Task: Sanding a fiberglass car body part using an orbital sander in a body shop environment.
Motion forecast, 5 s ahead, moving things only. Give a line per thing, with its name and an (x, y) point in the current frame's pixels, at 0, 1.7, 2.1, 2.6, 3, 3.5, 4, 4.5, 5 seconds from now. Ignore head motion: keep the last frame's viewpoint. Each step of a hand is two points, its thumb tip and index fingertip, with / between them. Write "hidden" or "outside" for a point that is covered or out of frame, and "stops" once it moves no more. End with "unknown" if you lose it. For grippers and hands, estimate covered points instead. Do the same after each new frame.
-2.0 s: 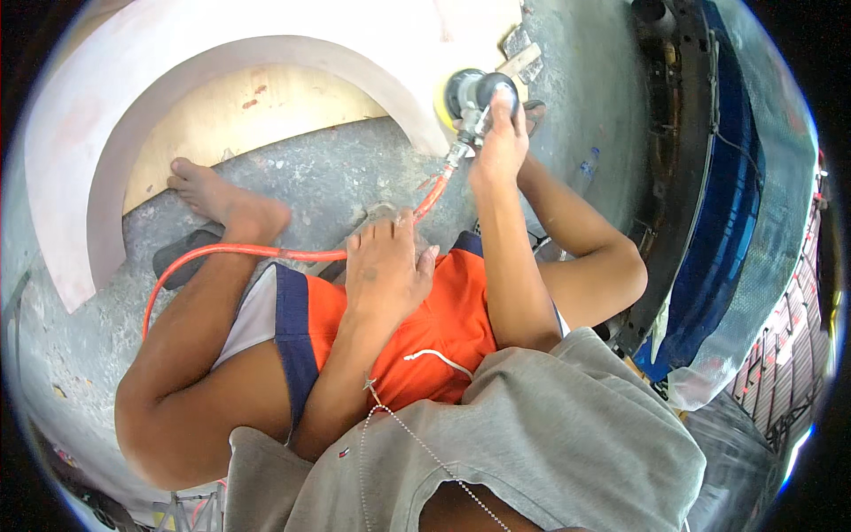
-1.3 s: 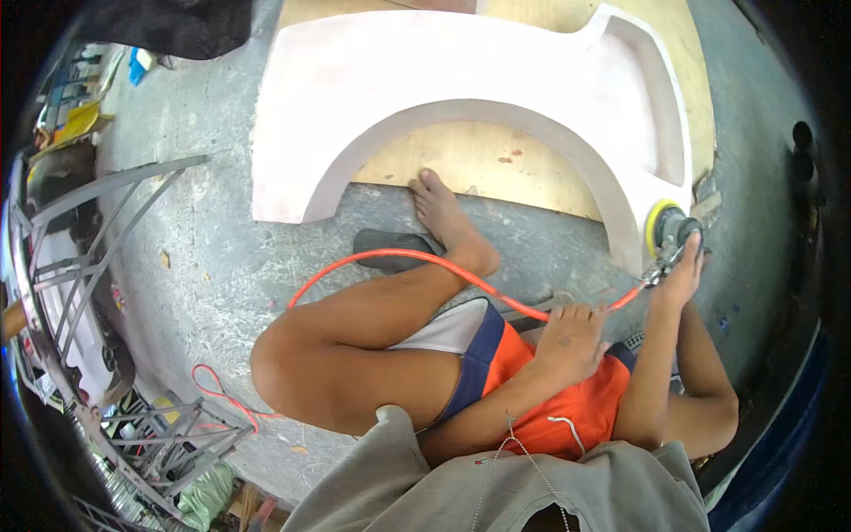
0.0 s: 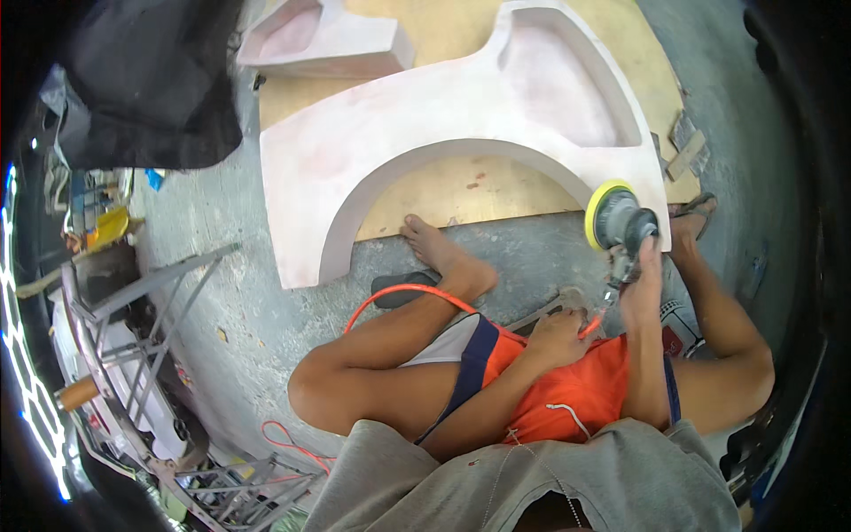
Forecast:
orbital sander with yellow pad: (620, 221) (684, 256) (676, 257) (598, 173) (548, 147) (533, 130) (536, 117) stops
orange air hose: (445, 295) (589, 311) (573, 309) (495, 281) (462, 262) (455, 257) (454, 263) (451, 263) (449, 271)
left hand: (591, 336)/(580, 319) (492, 153)/(478, 94) (467, 145)/(460, 109) (388, 132)/(388, 99) (388, 133)/(391, 102) unknown
right hand: (647, 233)/(638, 220) (725, 307)/(690, 236) (723, 304)/(681, 234) (641, 193)/(628, 163) (571, 147)/(580, 124) (554, 124)/(556, 109) (556, 110)/(557, 95) (555, 107)/(557, 93) (556, 113)/(560, 100)

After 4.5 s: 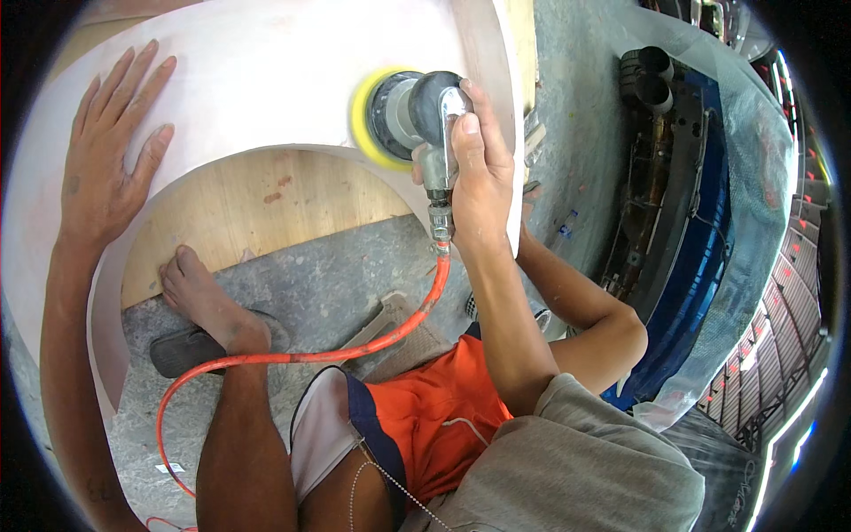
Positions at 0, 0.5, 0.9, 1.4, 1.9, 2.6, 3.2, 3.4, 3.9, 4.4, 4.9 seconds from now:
orbital sander with yellow pad: (416, 114) (414, 120) (407, 118) (516, 158) (544, 140) (395, 92) (400, 110) (383, 92) (209, 61) (66, 182) (38, 267)
orange air hose: (295, 358) (287, 360) (283, 361) (287, 358) (300, 357) (266, 351) (257, 356) (251, 354) (209, 373) (171, 402) (171, 395)
right hand: (465, 116)/(456, 87) (458, 120)/(451, 94) (453, 117)/(445, 91) (588, 196)/(526, 165) (618, 192)/(531, 160) (445, 79)/(416, 89) (436, 93)/(419, 95) (419, 76)/(404, 76) (213, 29)/(227, 17) (39, 170)/(66, 130) (34, 305)/(40, 241)

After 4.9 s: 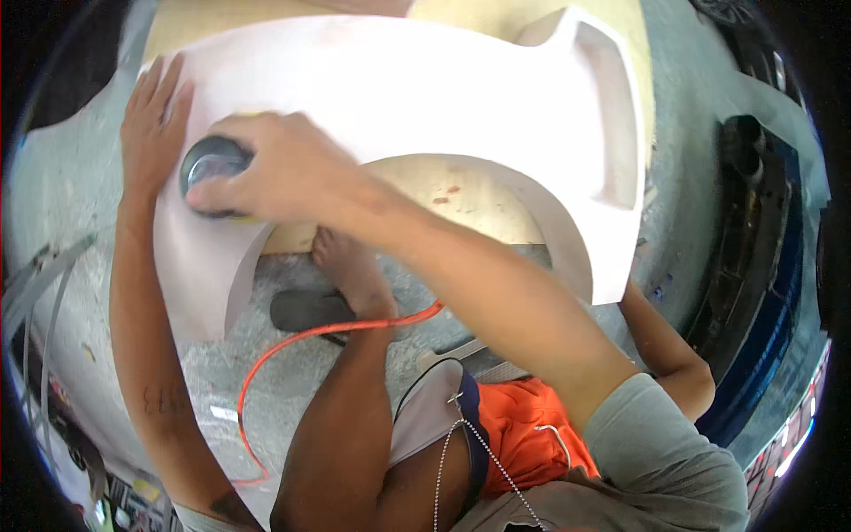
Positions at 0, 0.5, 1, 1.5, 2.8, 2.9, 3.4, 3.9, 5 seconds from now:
orbital sander with yellow pad: (217, 170) (381, 71) (577, 157) (626, 344) (625, 352) (627, 347) (654, 326) (650, 324) (642, 341)
orange air hose: (326, 329) (410, 317) (429, 333) (545, 392) (625, 308) (629, 303) (641, 293) (642, 298) (616, 322)
large white fiberglass fender panel: (445, 93) (445, 93) (445, 93) (445, 93) (425, 76) (425, 77) (403, 89) (383, 73) (593, 213)
left hand: (182, 87)/(178, 54) (176, 91)/(173, 60) (175, 95)/(172, 64) (306, 102)/(311, 36) (507, 22)/outside (511, 22)/outside (515, 20)/outside (522, 18)/outside (599, 313)/(595, 284)
right hand: (203, 198)/(221, 152) (363, 62)/(375, 55) (624, 168)/(585, 148) (648, 385)/(633, 338) (643, 248)/(629, 243) (645, 248)/(630, 243) (652, 253)/(637, 246) (658, 259)/(642, 250) (641, 247)/(633, 243)

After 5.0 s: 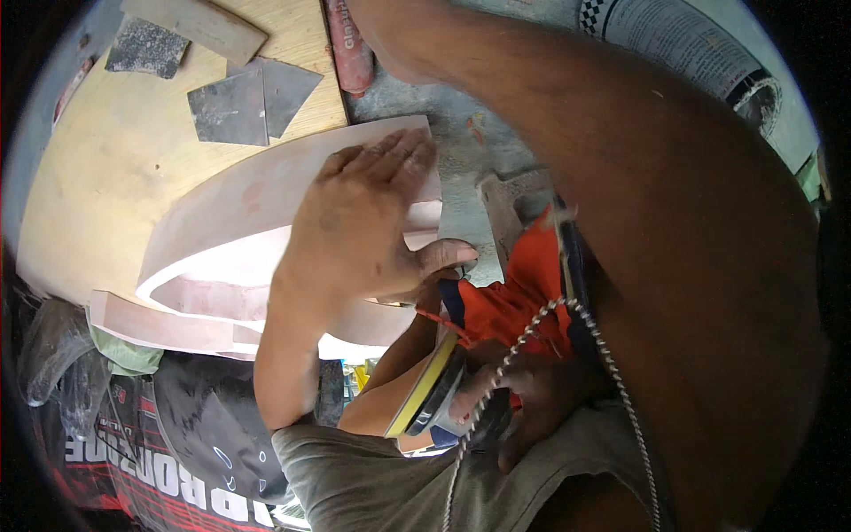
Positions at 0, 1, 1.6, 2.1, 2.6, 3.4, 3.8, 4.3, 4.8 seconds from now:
orbital sander with yellow pad: (445, 392) (456, 396) (458, 400) (447, 421) (466, 374) (493, 435) outside hidden (444, 57)
orange air hose: (441, 321) (470, 316) (462, 317) (477, 369) (488, 410) (528, 464) (547, 489) (534, 359) (594, 272)
large white fiberglass fender panel: (253, 259) (253, 259) (253, 259) (253, 259) (294, 332) (302, 347) (407, 498) (407, 498) (309, 323)
left hand: (456, 247)/(423, 142) (438, 246)/(420, 133) (408, 249)/(399, 133) (251, 365)/(289, 331) (365, 236)/(401, 183) (363, 247)/(371, 187) (533, 436)/(551, 398) (782, 319)/(740, 263) (258, 306)/(241, 302)
right hand: outside (294, 43)/outside unknown

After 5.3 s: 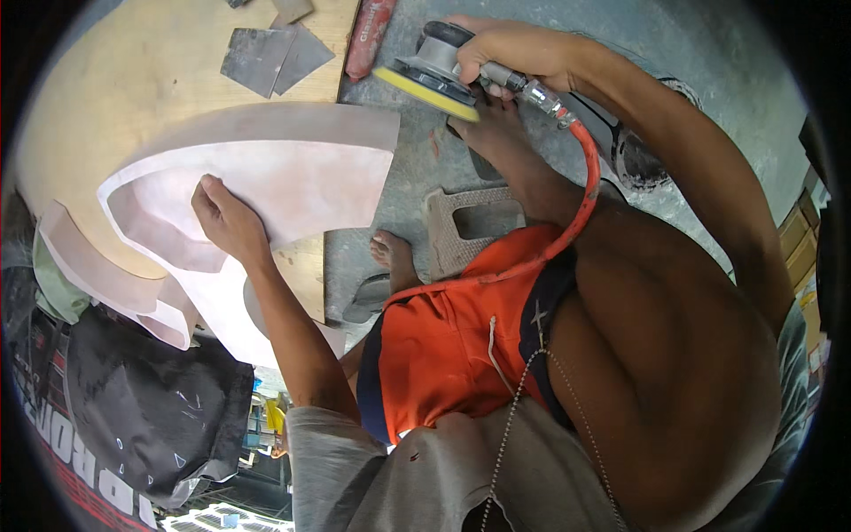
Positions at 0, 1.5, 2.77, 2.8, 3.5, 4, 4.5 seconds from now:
orbital sander with yellow pad: (435, 70) (403, 81) (401, 88) (399, 84) (398, 68) (398, 98) (396, 97)
orange air hose: (529, 263) (521, 251) (518, 252) (518, 253) (507, 244) (510, 249) (516, 244)
left hand: (206, 179)/(209, 178) (211, 173)/(235, 189) stops
right hand: (469, 75)/(436, 44) (430, 86)/(387, 58) (436, 88)/(393, 57) (429, 84)/(386, 50) (412, 65)/(413, 35) (416, 89)/(422, 73) (404, 44)/(402, 73)

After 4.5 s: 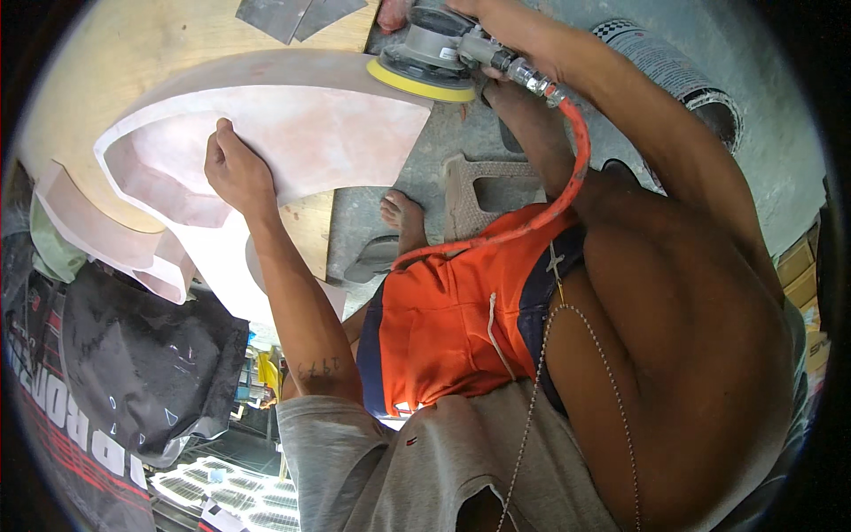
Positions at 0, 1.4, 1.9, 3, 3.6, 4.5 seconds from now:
orbital sander with yellow pad: (429, 55) (450, 63) (434, 61) outside (436, 44) (311, 44)
orange air hose: (539, 223) (544, 233) (540, 234) (515, 216) (529, 219) (468, 189)
right hand: (444, 1)/(438, 31) (465, 8)/(457, 38) outside/(424, 27) outside outside/(427, 13) outside/(308, 20)

